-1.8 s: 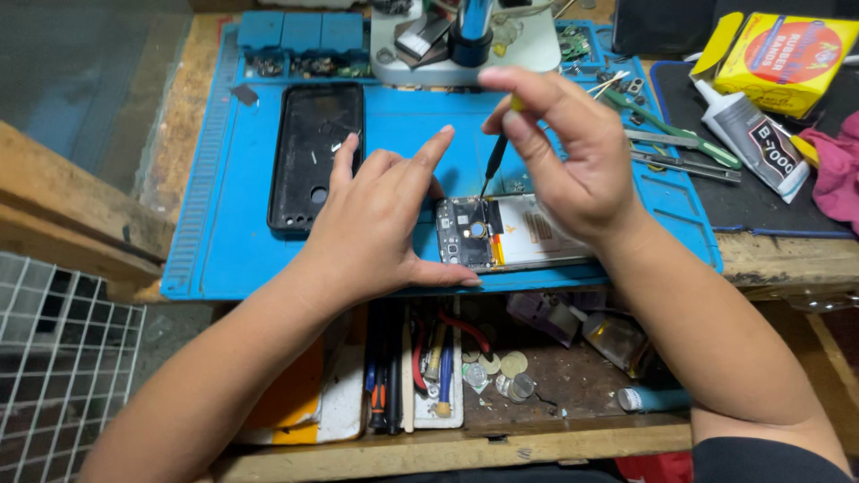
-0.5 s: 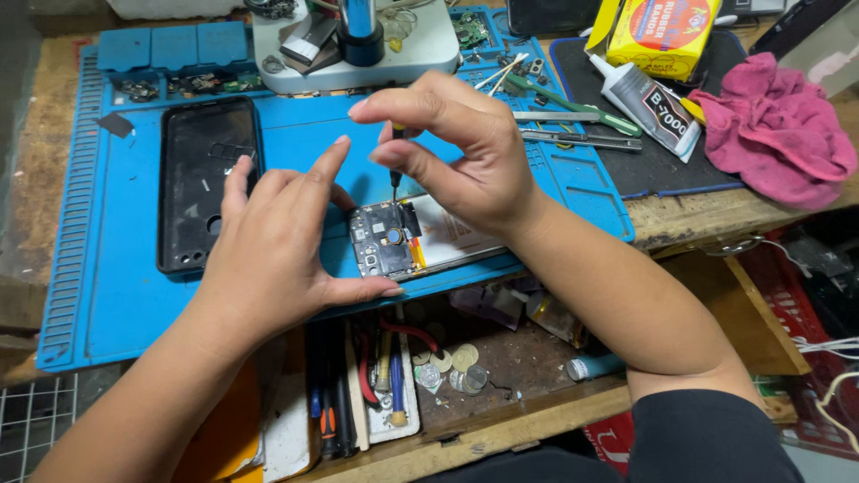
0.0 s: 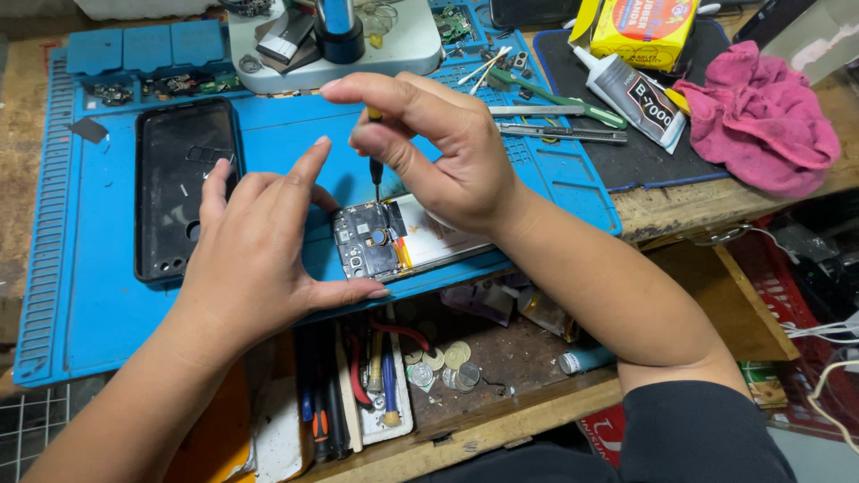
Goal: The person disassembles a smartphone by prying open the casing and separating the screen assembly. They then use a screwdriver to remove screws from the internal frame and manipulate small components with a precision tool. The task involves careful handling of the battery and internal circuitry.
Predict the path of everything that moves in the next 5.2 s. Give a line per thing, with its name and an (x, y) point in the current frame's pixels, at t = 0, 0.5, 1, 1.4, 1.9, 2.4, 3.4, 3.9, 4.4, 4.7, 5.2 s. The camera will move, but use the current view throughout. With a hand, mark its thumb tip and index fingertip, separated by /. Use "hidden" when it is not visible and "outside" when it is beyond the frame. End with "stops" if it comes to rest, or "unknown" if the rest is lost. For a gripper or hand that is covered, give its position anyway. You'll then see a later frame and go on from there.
black and yellow precision screwdriver: (374, 158) (375, 154) (382, 153) (375, 160) (377, 162) (378, 158) (374, 156) (374, 156) (377, 153) (379, 147) (388, 140)
left hand: (378, 297)/(321, 142) (374, 297)/(320, 141) (385, 296)/(323, 140) (382, 296)/(320, 144) (381, 294)/(323, 144) (382, 294)/(328, 146) (383, 294)/(344, 176) (384, 295)/(348, 209) (382, 293)/(348, 207) (384, 294)/(349, 208) (373, 254)/(347, 199)
right hand: (360, 139)/(342, 101) (346, 160)/(341, 110) (366, 142)/(353, 95) (356, 152)/(348, 108) (361, 158)/(350, 117) (369, 144)/(353, 95) (365, 154)/(342, 104) (366, 165)/(345, 112) (364, 163)/(348, 103) (354, 165)/(347, 93) (365, 163)/(378, 92)

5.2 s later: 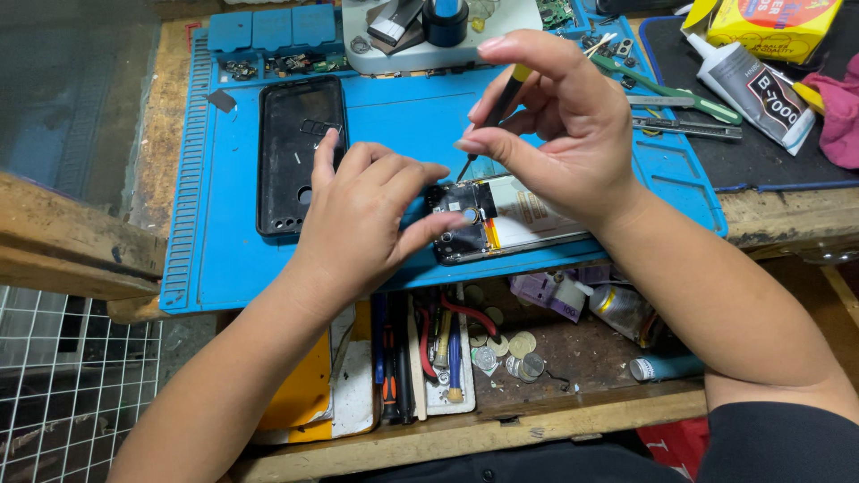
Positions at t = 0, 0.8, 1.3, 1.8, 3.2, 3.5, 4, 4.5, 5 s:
black and yellow precision screwdriver: (494, 117) (463, 135) (459, 135) (442, 149) (433, 138) (445, 136) (433, 126) stops
pink cloth: (839, 114) (839, 114) (839, 114) (839, 114) (839, 114) (839, 114) outside outside outside
yellow rubber band box: (769, 26) (769, 26) (769, 26) (769, 26) (769, 26) (769, 26) (769, 26) (769, 26) outside
left hand: (461, 231)/(441, 175) (324, 149)/(328, 140) (344, 148)/(335, 141) (445, 194)/(439, 138) (418, 137)/(422, 75) (454, 120)/(459, 94) (447, 119)/(423, 29) (450, 118)/(454, 39) (437, 114)/(446, 37)
right hand: (467, 139)/(492, 67) (444, 158)/(457, 106) (440, 160)/(446, 106) (429, 147)/(425, 113) (432, 154)/(408, 96) (524, 90)/(507, 4) unknown

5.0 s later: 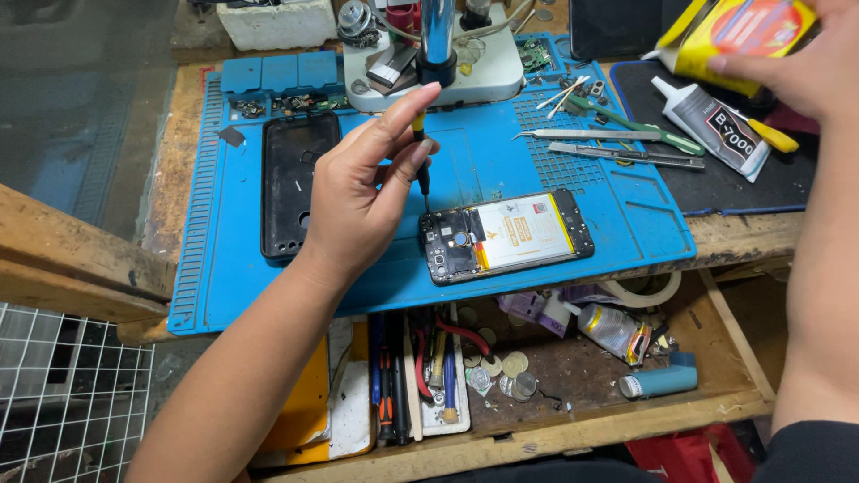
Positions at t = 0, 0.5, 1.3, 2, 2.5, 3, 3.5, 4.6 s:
pink cloth: (858, 84) outside stops
yellow rubber band box: (742, 38) (611, 25) (617, 42) stops
B-7000 glue tube: (717, 129) (716, 125) (715, 120) (641, 100) stops
black computer mouse: hidden (744, 67) (744, 67) (742, 75) (741, 80) (746, 93) (746, 88) (753, 91)
left hand: (425, 148)/(431, 85) (429, 147)/(434, 97) (429, 147)/(441, 94) (434, 153)/(448, 110) (429, 155)/(446, 103) (424, 156)/(440, 100) (428, 153)/(440, 103) (439, 167)/(455, 103)
right hand: (721, 67)/(769, 14) (600, 35)/outside (696, 134)/(727, 82) (693, 85)/(699, 42) (730, 97)/(739, 63) (735, 106)/(747, 82) (730, 108)/(755, 84) (740, 109)/(760, 81)

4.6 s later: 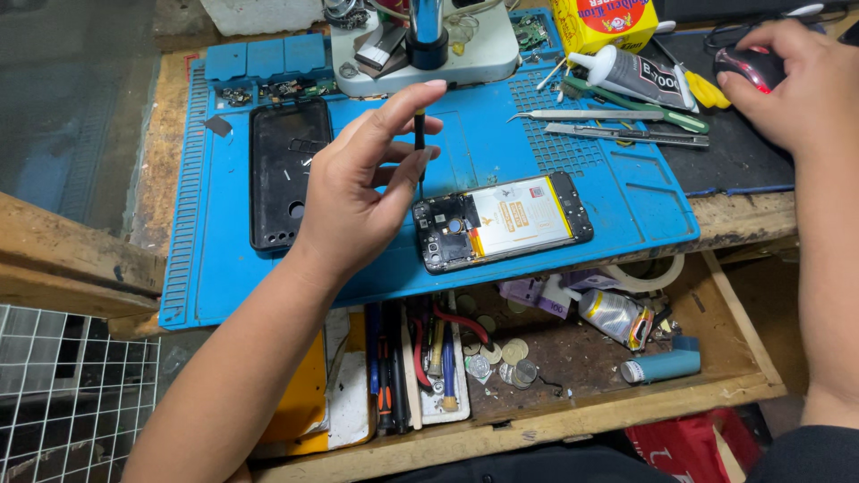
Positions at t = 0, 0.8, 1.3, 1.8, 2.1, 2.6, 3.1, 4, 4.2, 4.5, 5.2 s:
black and yellow precision screwdriver: (420, 148) (420, 151) (422, 151) (427, 149) (435, 157) (431, 155) (421, 170) (424, 159) (424, 159) (429, 153) (488, 97)
black computer mouse: (753, 68) (745, 69) (743, 70) (742, 77) (742, 87) stops
left hand: (424, 156)/(436, 89) (429, 157)/(439, 91) (430, 158)/(441, 88) (433, 164)/(433, 79) (445, 170)/(398, 70) (434, 189)/(419, 130) (393, 207)/(405, 188) (403, 216)/(409, 209) (403, 218)/(411, 208) (418, 228)/(408, 211) (407, 194)/(402, 189)
right hand: (740, 88)/(760, 58) (728, 88)/(756, 60) (725, 92)/(742, 69) (675, 64)/(687, 48) (427, 179)/(451, 98) (432, 154)/(431, 97) (415, 181)/(405, 138) (418, 182)/(403, 116) (420, 179)/(410, 112) (420, 172)/(425, 101) (480, 124)/(520, 40)

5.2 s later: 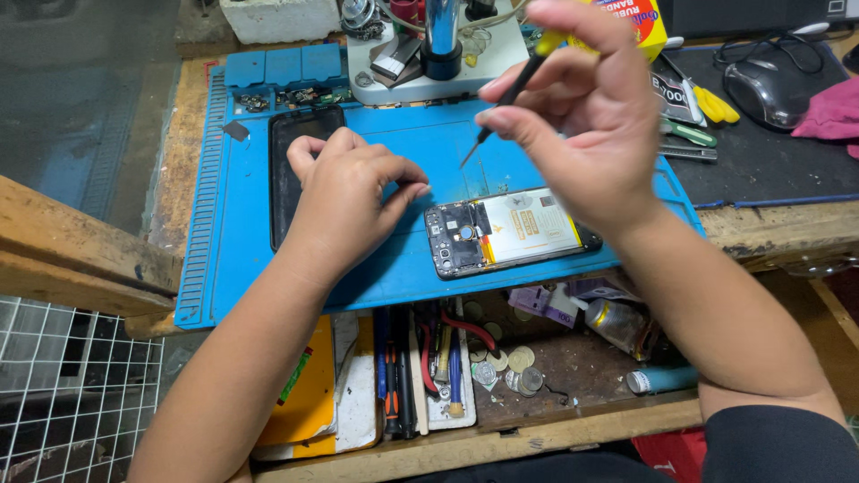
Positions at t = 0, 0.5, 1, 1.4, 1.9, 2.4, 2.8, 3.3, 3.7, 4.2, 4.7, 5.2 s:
black and yellow precision screwdriver: (507, 98) (467, 151) (455, 154) (454, 160) (455, 164) (444, 175) (455, 169) (444, 177) (440, 186) stops
left hand: (421, 193)/(416, 188) (407, 173)/(403, 167) (306, 159)/(305, 164) (398, 168)/(401, 160) (413, 158)/(421, 129) (416, 161)/(424, 131) (437, 190)/(433, 130) (437, 188)/(434, 116) (451, 201)/(430, 119) (444, 208)/(428, 101) (448, 210)/(431, 112) (441, 209)/(437, 124)
right hand: (498, 124)/(541, 43) (462, 164)/(478, 96) (449, 172)/(460, 102) (446, 184)/(449, 113) (446, 187)/(447, 115) (445, 201)/(431, 143) (451, 162)/(452, 126) (446, 172)/(426, 139) (428, 213)/(421, 163) (451, 181)/(427, 153) (440, 202)/(424, 168) (436, 213)/(426, 165)

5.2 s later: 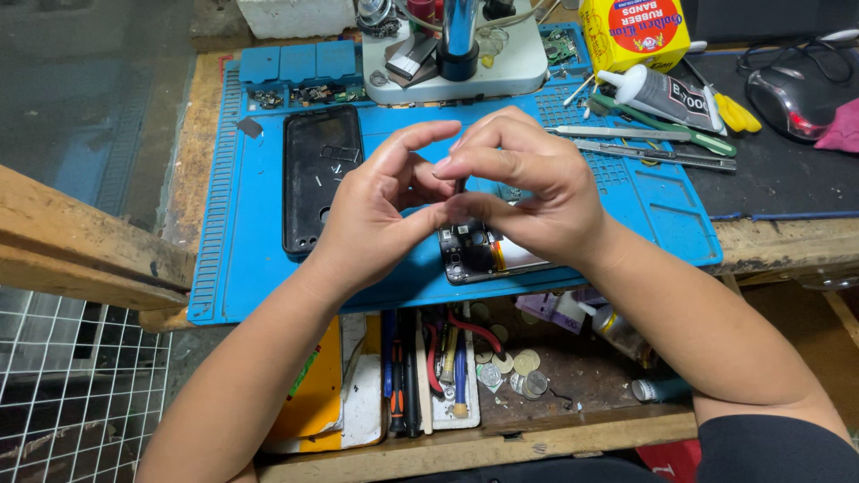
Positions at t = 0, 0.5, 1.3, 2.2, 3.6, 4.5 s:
black and yellow precision screwdriver: (456, 192) (457, 197) (457, 179) (469, 161) (460, 160) (444, 172)
left hand: (454, 211)/(452, 125) (456, 214)/(453, 130) (443, 217)/(443, 175) (439, 222)/(446, 194) (307, 160)/(325, 143) (411, 159)/(416, 133)
right hand: (450, 217)/(441, 169) (454, 218)/(446, 176) (454, 200)/(441, 153) (460, 182)/(481, 110) (450, 180)/(464, 111) (437, 201)/(431, 136)

